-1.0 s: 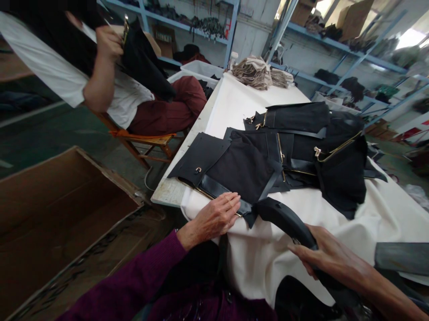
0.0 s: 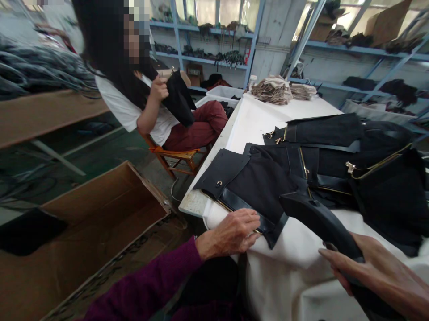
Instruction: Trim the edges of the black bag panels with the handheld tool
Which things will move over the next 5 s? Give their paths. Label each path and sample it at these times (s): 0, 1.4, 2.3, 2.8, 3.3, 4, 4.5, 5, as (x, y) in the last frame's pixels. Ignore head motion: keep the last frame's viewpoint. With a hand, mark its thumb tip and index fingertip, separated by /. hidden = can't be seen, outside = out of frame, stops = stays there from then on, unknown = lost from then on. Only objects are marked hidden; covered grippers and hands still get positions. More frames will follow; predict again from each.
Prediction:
black curved handheld tool: (339, 239) (274, 216) (258, 218) (311, 244) (331, 221) (334, 184) outside (416, 300)
black bag panel with gold zipper: (247, 187) (252, 184) (260, 184) (263, 188) (265, 195) (264, 202) (273, 72) (243, 177)
left hand: (259, 231)/(261, 223) (226, 186)/(220, 190) (226, 188)/(218, 190) (236, 184)/(236, 182) (247, 167)/(253, 160) (242, 168)/(252, 150) (291, 43)/(326, 19) (270, 225)/(272, 222)
right hand: (316, 249)/(338, 268) (264, 233)/(277, 238) (247, 227)/(251, 226) (297, 263)/(307, 270) (315, 237)/(322, 247) (305, 182)/(319, 203) outside (385, 314)/outside

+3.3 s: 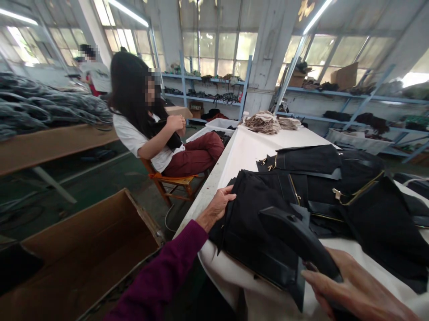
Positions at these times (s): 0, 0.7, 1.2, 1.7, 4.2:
black curved handheld tool: (315, 251) (308, 215) outside outside hidden
black bag panel with gold zipper: (258, 225) (256, 232) (250, 128) (237, 206) (237, 215)
left hand: (240, 197)/(245, 189) (234, 198)/(242, 181) (259, 115)/(279, 102) (266, 259)/(268, 255) (210, 197)/(207, 197)
right hand: (302, 269)/(312, 282) (285, 213)/(300, 233) (414, 313)/outside outside unknown

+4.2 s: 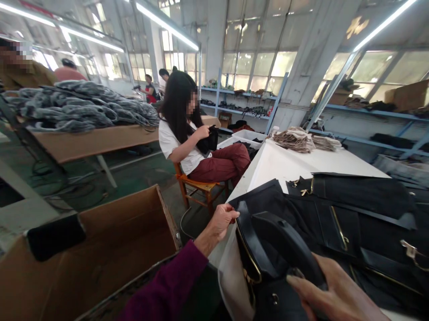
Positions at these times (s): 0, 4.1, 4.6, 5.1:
black bag panel with gold zipper: (271, 245) (268, 295) (270, 297) outside
left hand: (241, 216)/(238, 214) (236, 221)/(231, 217) (240, 223)/(241, 221) (280, 269)/(277, 262)

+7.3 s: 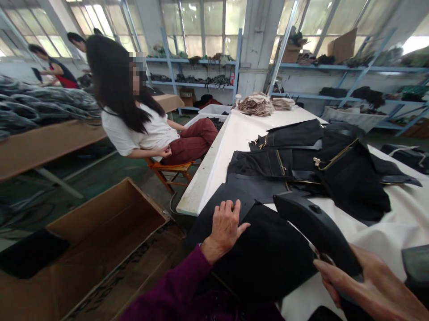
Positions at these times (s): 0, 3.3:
black curved handheld tool: (330, 241) (294, 200)
black bag panel with gold zipper: (255, 245) (243, 226)
left hand: (244, 220)/(238, 201) (244, 191)/(251, 187)
right hand: (312, 255)/(334, 282) (278, 210)/(292, 230)

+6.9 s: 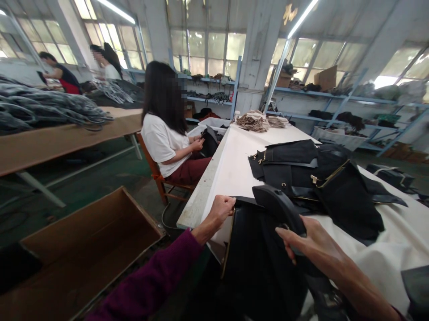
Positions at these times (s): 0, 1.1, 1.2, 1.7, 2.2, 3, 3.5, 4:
black curved handheld tool: (295, 227) hidden hidden hidden (294, 200) (301, 183) (356, 217) hidden
black bag panel with gold zipper: (258, 254) (247, 233) (248, 232) (245, 225) (253, 214) (250, 215) (238, 171) (248, 199)
left hand: (238, 200)/(229, 209) (234, 187)/(231, 193) (235, 190)/(235, 202) (241, 188)/(243, 194) (253, 186)/(258, 190) (247, 178)/(250, 181) (251, 138)/(250, 140) (272, 234)/(271, 238)

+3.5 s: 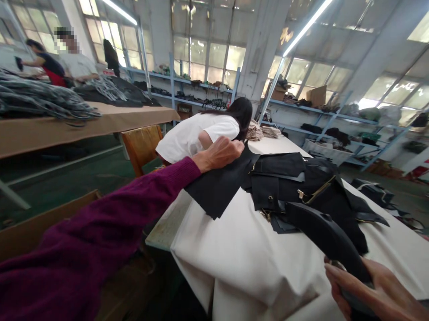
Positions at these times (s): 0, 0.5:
black bag panel with gold zipper: (220, 183) (230, 214)
left hand: (235, 148)/(235, 151) (252, 256)/(251, 261)

